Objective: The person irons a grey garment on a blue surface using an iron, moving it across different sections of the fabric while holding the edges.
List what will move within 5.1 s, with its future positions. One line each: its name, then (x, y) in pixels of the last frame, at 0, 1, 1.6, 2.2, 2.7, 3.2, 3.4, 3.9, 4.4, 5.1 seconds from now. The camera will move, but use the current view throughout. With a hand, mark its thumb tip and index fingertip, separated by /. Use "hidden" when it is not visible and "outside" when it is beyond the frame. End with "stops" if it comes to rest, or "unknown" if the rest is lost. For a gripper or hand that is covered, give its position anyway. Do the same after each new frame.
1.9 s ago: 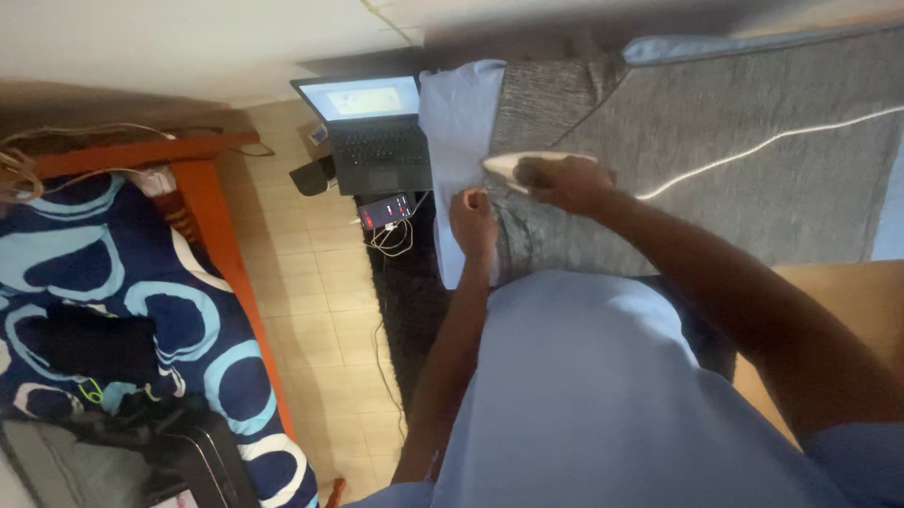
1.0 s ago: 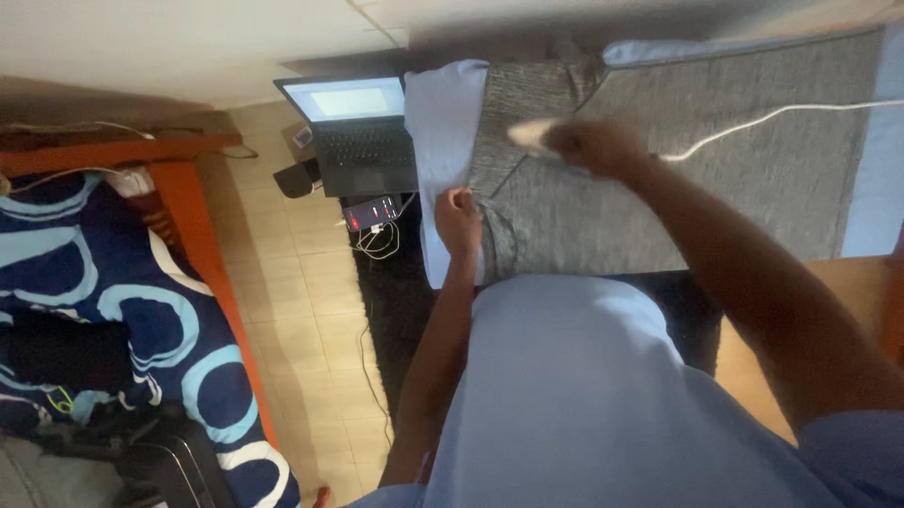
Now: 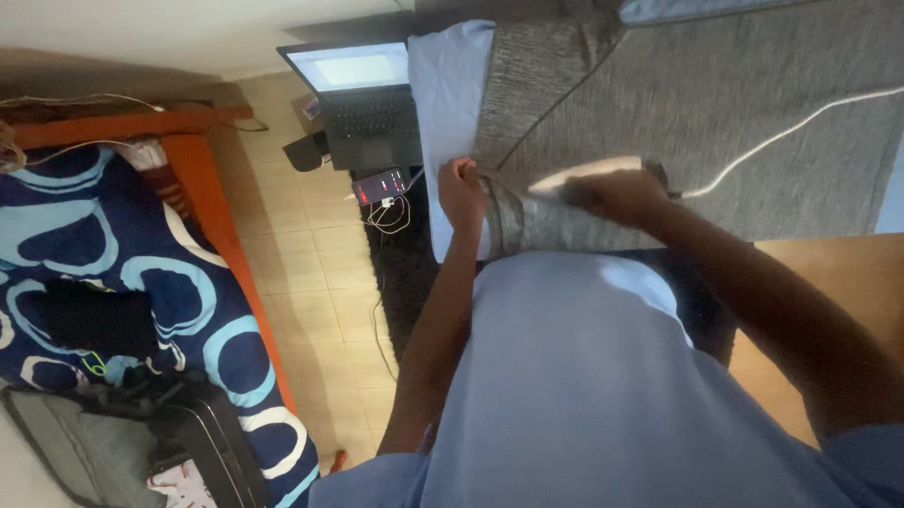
white clothes iron: (596, 185) (606, 186) (630, 145) (712, 79) (780, 82) (901, 89) outside outside outside (857, 144)
grey T-shirt: (671, 130) (682, 137) (703, 136) (703, 136) (703, 136) (703, 136) (703, 136) (703, 136) (703, 136) (683, 135)
left hand: (473, 163)/(468, 163) (470, 164)/(466, 165) (562, 192)/(531, 149) (561, 201)/(530, 150) (565, 197)/(539, 147) (563, 202)/(533, 151) (557, 203)/(529, 151) (548, 215)/(512, 183) (539, 238)/(512, 226) (509, 241)/(456, 261)
right hand: (580, 203)/(570, 184) (586, 204)/(585, 186) (623, 156)/(611, 128) (707, 93)/(709, 61) (774, 94)/(782, 53) outside outside outside outside (873, 138)/(876, 122)

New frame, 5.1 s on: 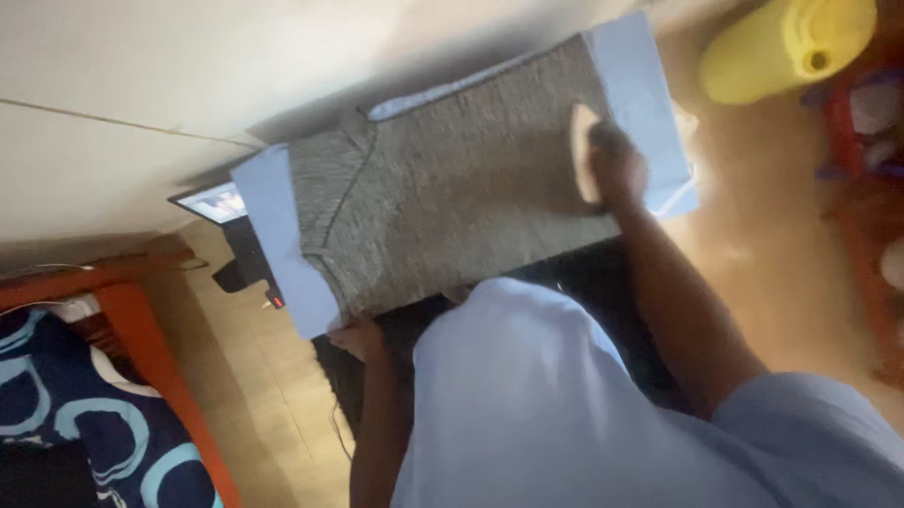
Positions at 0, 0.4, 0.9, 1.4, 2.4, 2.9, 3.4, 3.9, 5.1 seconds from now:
white clothes iron: (595, 157) (618, 155) (480, 119) (434, 193) (396, 264) (389, 271) (417, 261) (512, 233) (627, 170)
grey T-shirt: (459, 183) (459, 171) (457, 169) (448, 158) (450, 169) (444, 160) (460, 173) (465, 174) (476, 162)
left hand: (361, 302)/(321, 330) (359, 301)/(355, 294) (356, 304)/(351, 305) (352, 303)/(337, 300) (339, 309)/(336, 308) (333, 311)/(332, 310) (334, 308)/(331, 308) (336, 303)/(332, 307) (426, 270)/(379, 270)
right hand: (600, 150)/(601, 137) (624, 133)/(629, 139) (480, 119)/(471, 107) (432, 204)/(426, 190) (399, 281)/(387, 275) (391, 291)/(376, 287) (409, 278)/(400, 275) (495, 245)/(502, 238) (616, 175)/(609, 168)

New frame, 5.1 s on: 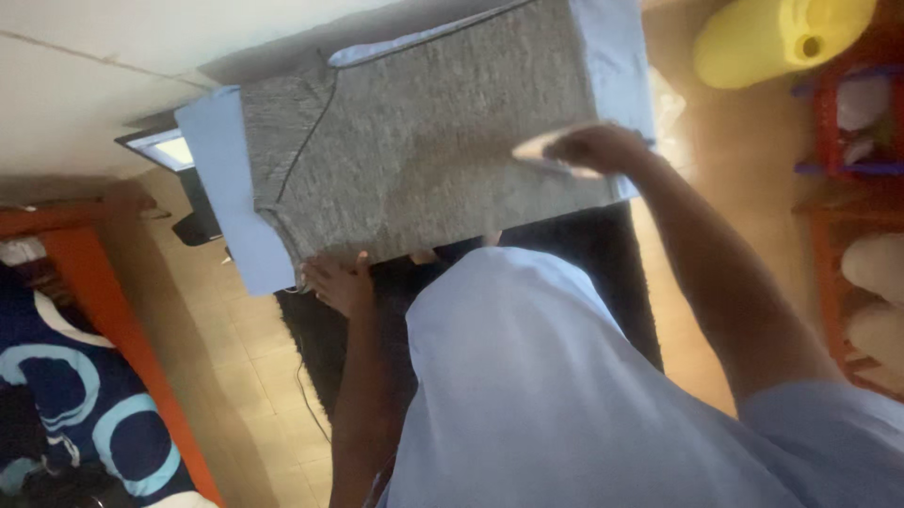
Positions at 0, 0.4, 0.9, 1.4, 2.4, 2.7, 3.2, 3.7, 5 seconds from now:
white clothes iron: (568, 152) (536, 158) (584, 177) (507, 199) (530, 78) (527, 38) (496, 44) (376, 109) (248, 180)
grey T-shirt: (424, 147) (424, 147) (424, 147) (424, 147) (424, 147) (424, 147) (424, 147) (418, 138) (405, 138)
left hand: (368, 253)/(320, 253) (365, 258)/(317, 256) (364, 259)/(313, 259) (366, 259)/(315, 260) (360, 248)/(311, 251) (356, 247)/(312, 247) (338, 239)/(308, 235) (291, 222)/(269, 229) (260, 210)/(261, 215)
right hand: (555, 157)/(551, 150) (524, 173)/(501, 167) (592, 195)/(561, 189) (497, 214)/(479, 208) (538, 80)/(530, 62) (531, 33)/(530, 27) (488, 37)/(488, 39) (369, 100)/(362, 109) (253, 184)/(247, 162)

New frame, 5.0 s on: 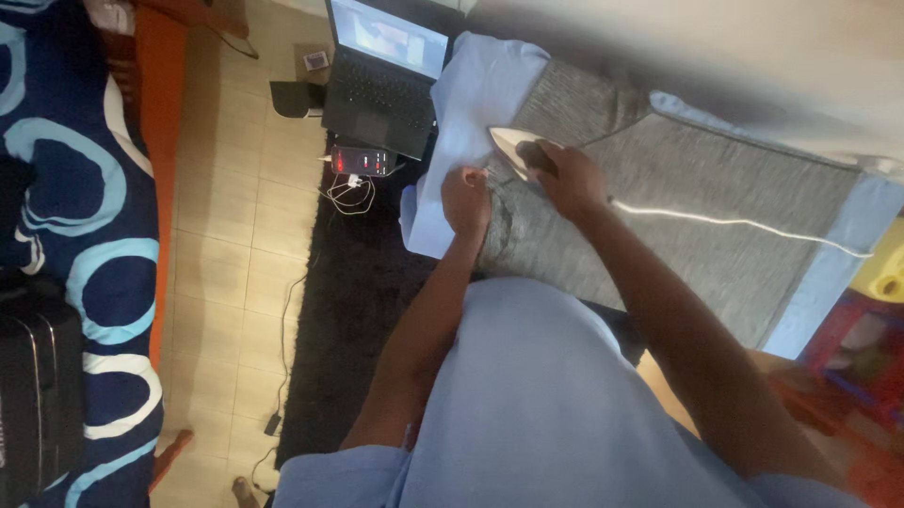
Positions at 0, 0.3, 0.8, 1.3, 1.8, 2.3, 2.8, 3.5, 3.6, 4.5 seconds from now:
white clothes iron: (530, 157) (517, 158) (531, 165) (537, 163) (562, 121) (547, 125) (529, 161) (526, 182) (523, 188) (611, 122)
right hand: (536, 166)/(541, 139) (521, 171)/(516, 149) (528, 173)/(544, 150) (535, 161)/(558, 145) (571, 101)/(581, 101) (555, 119)/(567, 111) (529, 158)/(546, 149) (520, 194)/(530, 177) (521, 200)/(538, 175) (613, 112)/(619, 96)

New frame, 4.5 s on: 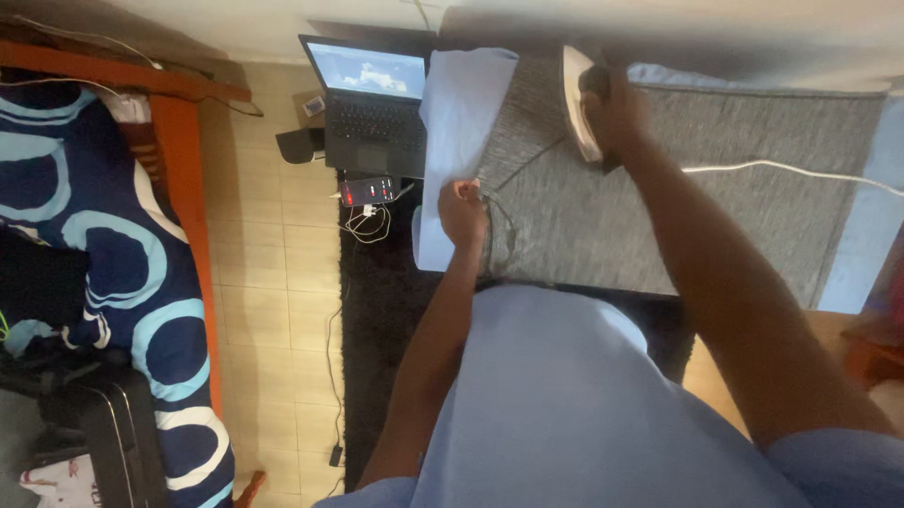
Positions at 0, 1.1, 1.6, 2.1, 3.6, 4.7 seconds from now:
white clothes iron: (589, 106) (586, 201) (599, 192) (635, 183) (744, 186) (794, 210)
grey T-shirt: (664, 186) (673, 184) (673, 192) (684, 205) (734, 224) (734, 224)
left hand: (475, 180)/(469, 187) (475, 181)/(469, 185) (476, 185)/(469, 191) (474, 182)/(468, 186) (587, 274)/(569, 230) (599, 287)/(583, 231)
right hand: (588, 96)/(592, 78) (576, 214)/(581, 204) (586, 210)/(575, 195) (625, 179)/(624, 170) (748, 179)/(756, 168) (793, 210)/(795, 195)

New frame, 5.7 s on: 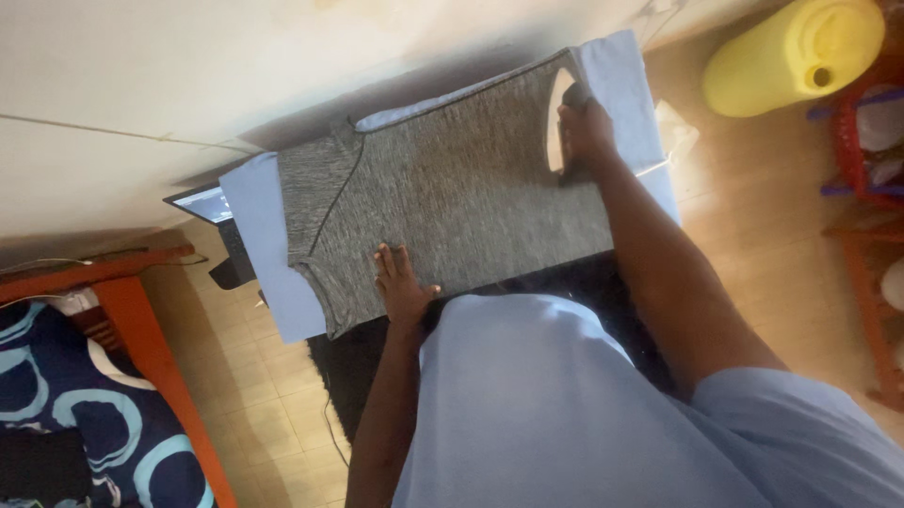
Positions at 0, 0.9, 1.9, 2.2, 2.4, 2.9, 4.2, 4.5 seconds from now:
white clothes iron: (568, 124) (599, 189) (629, 112) (569, 104) (557, 69) (555, 116) (505, 238) (511, 263)
grey T-shirt: (445, 200) (445, 200) (445, 200) (445, 200) (445, 200) (445, 200) (460, 215) (455, 221)
left hand: (445, 285)/(399, 246) (446, 283)/(403, 244) (447, 285)/(406, 245) (412, 292)/(373, 285) (401, 318)/(361, 324) (380, 317)/(361, 328) (365, 325)/(352, 321) (359, 329)/(356, 329)
right hand: (566, 107)/(581, 111) (592, 181)/(613, 175) (620, 121)/(614, 123) (555, 109)/(567, 106) (557, 68)/(559, 62) (553, 121)/(542, 122) (494, 249)/(486, 236) (498, 267)/(494, 254)

